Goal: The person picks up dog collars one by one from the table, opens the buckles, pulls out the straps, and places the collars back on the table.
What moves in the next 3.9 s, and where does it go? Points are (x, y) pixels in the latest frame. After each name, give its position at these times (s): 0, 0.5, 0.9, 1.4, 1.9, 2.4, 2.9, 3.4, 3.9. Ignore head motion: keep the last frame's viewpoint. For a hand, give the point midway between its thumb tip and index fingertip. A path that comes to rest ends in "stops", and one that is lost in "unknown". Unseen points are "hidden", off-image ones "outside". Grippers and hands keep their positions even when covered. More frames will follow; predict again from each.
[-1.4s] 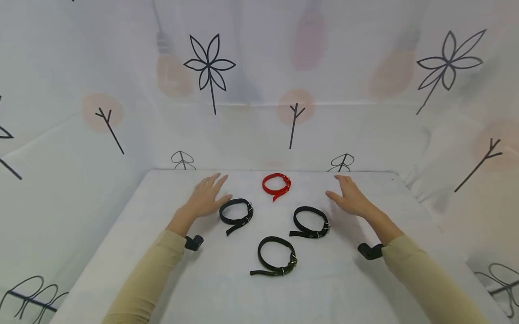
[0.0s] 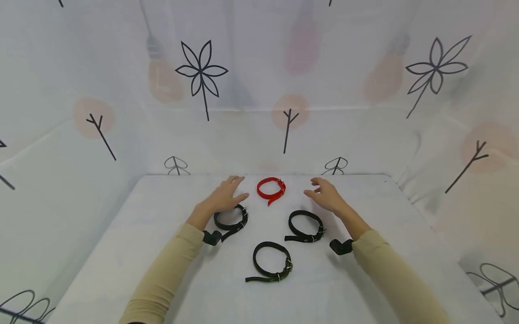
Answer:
left hand: (253, 187) (261, 189) (266, 188) (267, 185) (267, 188) (267, 189) (270, 193) (270, 193) (272, 197)
right hand: (316, 186) (307, 187) (299, 188) (295, 188) stops

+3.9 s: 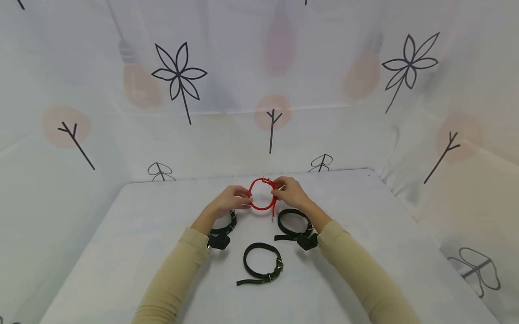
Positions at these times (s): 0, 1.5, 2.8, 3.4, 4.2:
red dog collar: (263, 194) (264, 190) (269, 181) (267, 185) (269, 194)
left hand: (259, 198) (272, 206) (263, 191) (263, 192) (265, 200)
right hand: (279, 188) (284, 187) (289, 184) (289, 189) (286, 188)

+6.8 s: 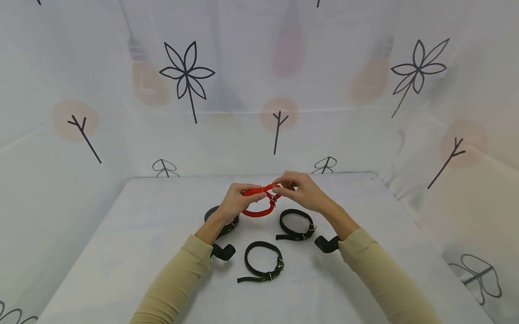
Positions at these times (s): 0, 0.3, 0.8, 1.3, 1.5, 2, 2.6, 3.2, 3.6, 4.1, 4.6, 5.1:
left hand: (272, 193) (274, 195) (273, 195) (272, 193) (272, 191) (271, 191) (267, 191) (278, 196) (278, 196) (278, 202) (276, 199) (273, 192)
right hand: (280, 191) (278, 194) (285, 192) (286, 190) (288, 185) (291, 183) (294, 178) (288, 184) (283, 189) (281, 193) (283, 188) (283, 184)

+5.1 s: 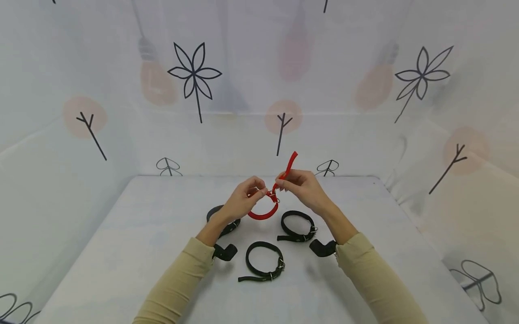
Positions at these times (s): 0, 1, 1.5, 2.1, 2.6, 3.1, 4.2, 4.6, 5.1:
left hand: (275, 191) (279, 194) (272, 184) (269, 189) (263, 184) (265, 184) (268, 185) (259, 180) (271, 190)
right hand: (284, 183) (278, 181) (276, 193) (277, 194) (281, 195) (280, 194) (273, 189) (279, 187) (275, 192)

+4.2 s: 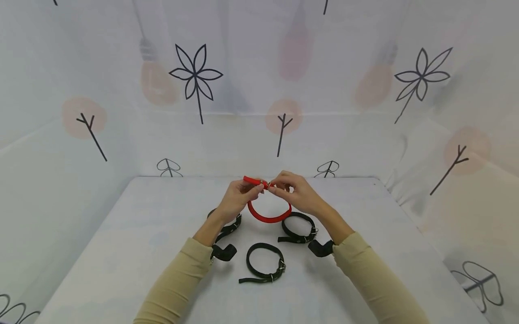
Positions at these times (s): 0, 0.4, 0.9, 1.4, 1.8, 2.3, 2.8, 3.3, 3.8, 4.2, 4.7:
red dog collar: (269, 202) (267, 200) (271, 206) (270, 207) (270, 221) (270, 212) (273, 199) (276, 192) (271, 183) (270, 179) (269, 179)
left hand: (271, 187) (262, 182) (274, 191) (266, 189) (252, 182) (234, 180) (224, 179) (222, 186) (219, 184) (219, 179) (219, 177)
right hand: (277, 191) (282, 189) (278, 194) (286, 193) (298, 190) (317, 181) (326, 176) (334, 176) (327, 179) (321, 176) (316, 173)

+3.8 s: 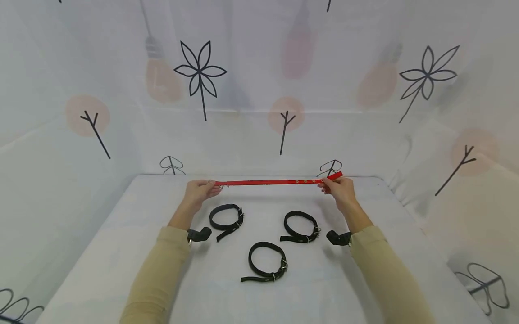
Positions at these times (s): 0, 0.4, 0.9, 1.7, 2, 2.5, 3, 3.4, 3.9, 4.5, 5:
dark navy dog collar: (226, 219) (226, 219) (226, 219) (226, 219) (226, 219) (226, 219) (226, 219) (226, 219) (226, 219) (227, 218) (236, 208)
left hand: (221, 183) (221, 177) (222, 175) (221, 179) (218, 180) (215, 192) (220, 204) (221, 209) (221, 216) (220, 215) (229, 208)
right hand: (331, 178) (325, 175) (319, 172) (323, 177) (327, 180) (320, 185) (296, 201) (277, 213) (256, 222) (247, 225) (255, 213)

